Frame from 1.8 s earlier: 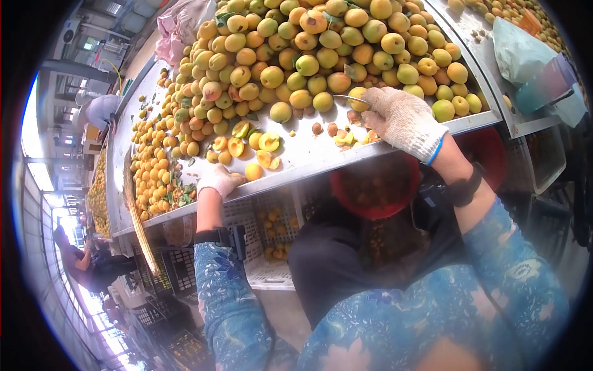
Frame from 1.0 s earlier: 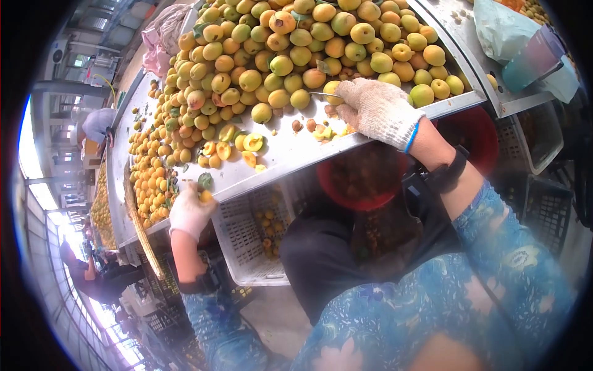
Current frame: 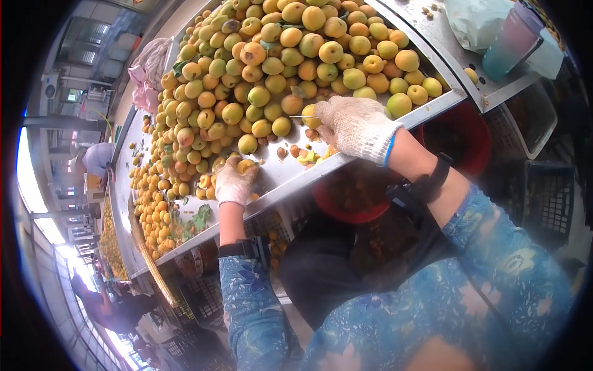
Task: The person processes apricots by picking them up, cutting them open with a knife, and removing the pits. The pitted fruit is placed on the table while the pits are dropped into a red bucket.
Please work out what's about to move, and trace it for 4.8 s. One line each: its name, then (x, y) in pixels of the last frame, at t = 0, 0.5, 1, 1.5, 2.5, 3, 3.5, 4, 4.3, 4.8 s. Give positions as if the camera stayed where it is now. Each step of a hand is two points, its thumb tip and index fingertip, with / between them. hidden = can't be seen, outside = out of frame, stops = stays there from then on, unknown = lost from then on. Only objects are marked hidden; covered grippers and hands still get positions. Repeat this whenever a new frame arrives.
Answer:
yellow-green apricot half: (246, 167) (209, 246) hidden hidden hidden hidden hidden hidden hidden hidden
yellow apricot half: (235, 168) (235, 168) (241, 157) (212, 254) hidden hidden hidden hidden hidden hidden
handful of orange apricot halves: (206, 187) (206, 187) (206, 187) (206, 187) (210, 199) (202, 195) (246, 270) hidden hidden hidden
left hand: (253, 166)/(236, 157) (214, 249)/(206, 243) (246, 159)/(231, 144) (217, 258)/(205, 250) (223, 203)/(208, 194) (208, 199)/(203, 192) (209, 248)/(199, 242) (212, 203)/(204, 203) (207, 187)/(195, 193) (205, 179)/(201, 175)

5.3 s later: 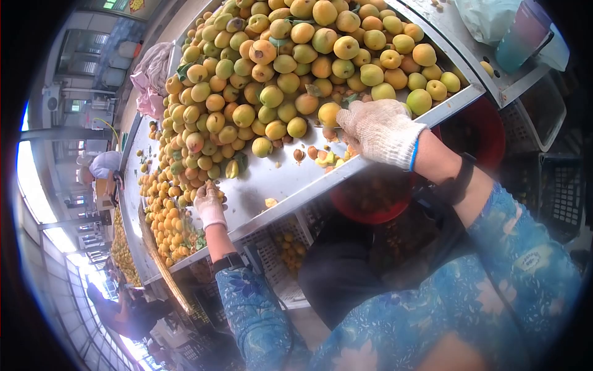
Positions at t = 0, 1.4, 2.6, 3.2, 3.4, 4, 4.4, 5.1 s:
curved knife with red handle: (332, 128) (336, 112) (467, 141) (501, 152) (467, 124) (356, 80) (366, 78) (310, 130)
yellow apricot: (330, 115) (330, 115) (330, 115) (330, 115) (330, 115) (325, 121) (322, 127) (312, 147)
left hand: (213, 181)/(217, 184) (228, 214)/(213, 207) (449, 229)/(443, 237) (434, 255)/(433, 239) (366, 216)/(359, 197) (342, 139)/(328, 114) (317, 128)/(318, 111) (276, 138)/(306, 119)
right hand: (347, 134)/(352, 125) (351, 122)/(356, 113) (466, 116)/(457, 107) (489, 167)/(484, 154) (462, 149)/(446, 132) (366, 99)/(359, 102) (371, 98)/(363, 103) (334, 151)/(327, 113)

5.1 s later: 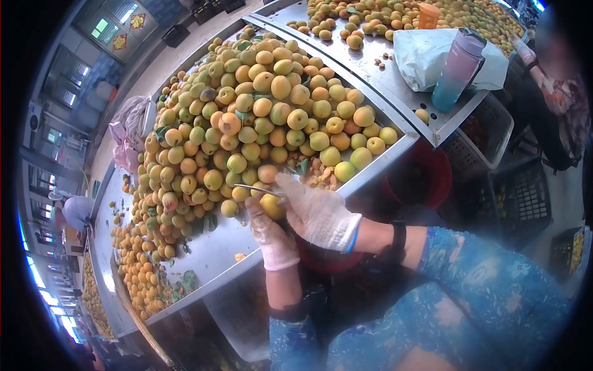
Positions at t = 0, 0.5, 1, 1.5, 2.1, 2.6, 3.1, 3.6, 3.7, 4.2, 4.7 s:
curved knife with red handle: (270, 192) (269, 195) (275, 212) (273, 196) (270, 202) (273, 207) (272, 209) (285, 207) (288, 207) (288, 217) (275, 211)
yellow apricot: (272, 206) (271, 210) (255, 213) (254, 198) (259, 202) (258, 205) (264, 208) (277, 204) (275, 201) (278, 204) (282, 208)
left hand: (243, 199)/(266, 183) (257, 209)/(267, 200) (227, 206)/(251, 192) (241, 205)/(253, 186) (259, 208)/(245, 192) (245, 202)/(252, 191) (255, 200)/(265, 198) (251, 198)/(270, 190) (256, 196)/(267, 182) (274, 197)/(274, 194) (291, 203)/(286, 202)
right hand: (290, 207)/(282, 178) (290, 213)/(291, 201) (284, 228)/(283, 222) (283, 211)/(292, 202) (281, 217)/(288, 205) (283, 219)/(294, 212) (283, 221)/(293, 212) (294, 213)/(296, 201) (296, 209)/(293, 193) (298, 209)/(294, 191) (299, 218)/(296, 209)

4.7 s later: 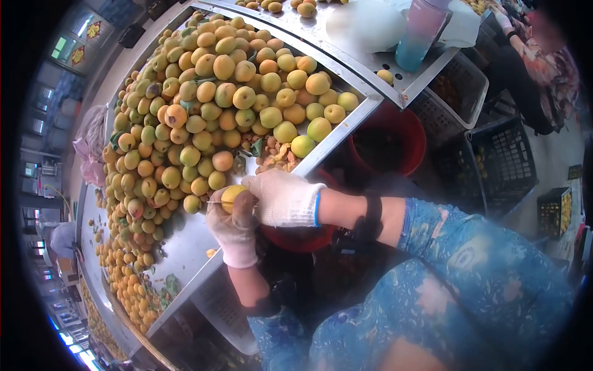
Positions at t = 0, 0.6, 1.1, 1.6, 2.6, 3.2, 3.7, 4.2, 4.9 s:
curved knife with red handle: (230, 202) (258, 180) (303, 90) (290, 91) (308, 90) (321, 76) (318, 77) (307, 80) (277, 96)
yellow apricot: (235, 198) (223, 195) (262, 201) (273, 200) (217, 200) hidden hidden hidden hidden
left hand: (243, 191)/(240, 190) (209, 193)/(220, 172) (227, 181)/(265, 180) (240, 183)/(267, 177) (225, 179)/(220, 180) (259, 177)/(246, 152) (241, 191)/(233, 161) (249, 182)/(239, 161) (229, 180)/(217, 151)
right hand: (256, 206)/(252, 196) (244, 200)/(255, 199) (273, 83)/(268, 106) (249, 115)/(253, 123) (290, 73)/(287, 94) (301, 61)/(301, 83) (293, 75)/(301, 90) (281, 83)/(289, 95) (267, 103)/(259, 102)

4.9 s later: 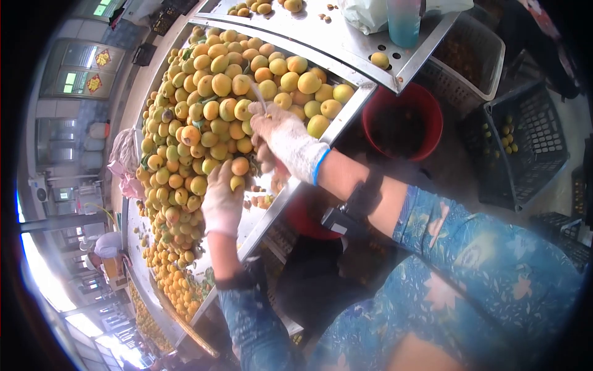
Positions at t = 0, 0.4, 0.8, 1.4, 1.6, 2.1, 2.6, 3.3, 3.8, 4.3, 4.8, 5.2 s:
curved knife with red handle: (262, 109) (254, 142) (240, 179) (242, 192) (247, 191) (246, 194) (235, 198) (241, 196) (241, 211) (244, 209) (252, 203) (255, 183)
orange-blushed apricot: (240, 166) (229, 172) (242, 195) (244, 203) (248, 203) (251, 203) (241, 205) (225, 201) (226, 209) (236, 207) (243, 197) (256, 190)
left hand: (240, 186)/(227, 162) (218, 173)/(223, 161) (219, 198)/(234, 175) (230, 204)/(235, 192) (234, 205)/(236, 197) (227, 198)/(247, 183) (214, 208)/(232, 188) (211, 217)/(224, 189) (207, 220)/(227, 195) (209, 219)/(229, 191) (216, 208)/(239, 190) (263, 195)/(255, 191)
right hand: (254, 118)/(249, 118) (254, 162)/(248, 152) (253, 192)/(242, 165) (258, 202)/(249, 173) (259, 205)/(252, 184) (254, 221)/(246, 207) (246, 196)/(255, 218) (251, 208)/(260, 196) (252, 219)/(262, 206) (254, 217)/(260, 204) (258, 212)/(264, 198) (270, 201)/(260, 188)

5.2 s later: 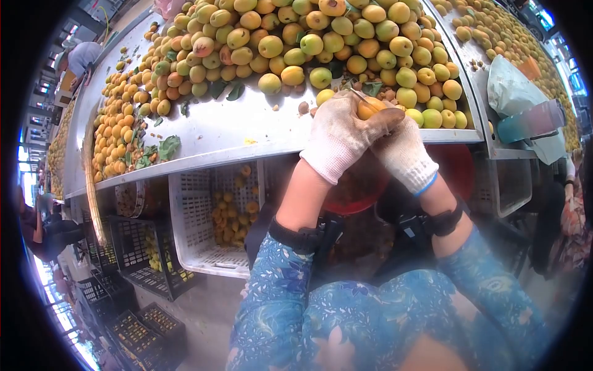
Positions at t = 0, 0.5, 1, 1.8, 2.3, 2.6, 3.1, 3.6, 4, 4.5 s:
curved knife with red handle: (368, 103) (373, 104) (400, 100) (482, 83) (455, 90) (467, 88) (466, 81) (459, 81) (458, 81) (439, 74)
orange-blushed apricot: (372, 109) (373, 108) (339, 107) (378, 135) (360, 134) (339, 90) hidden hidden hidden hidden
left hand: (388, 122)/(371, 110) (378, 117)/(370, 98) (323, 77)/(343, 87) (374, 96)/(379, 113) (355, 96)/(369, 113) (364, 88)/(342, 75) (359, 79)/(341, 52) (349, 75)/(338, 66) (287, 86)/(283, 78) (332, 94)/(339, 71)
right hand: (365, 131)/(365, 111) (368, 122)/(357, 113) (375, 97)/(376, 102) (468, 70)/(461, 70) (452, 74)/(442, 86) (461, 71)/(451, 81) (459, 62)/(451, 73) (453, 63)/(447, 74) (451, 67)/(442, 76) (434, 74)/(426, 67)

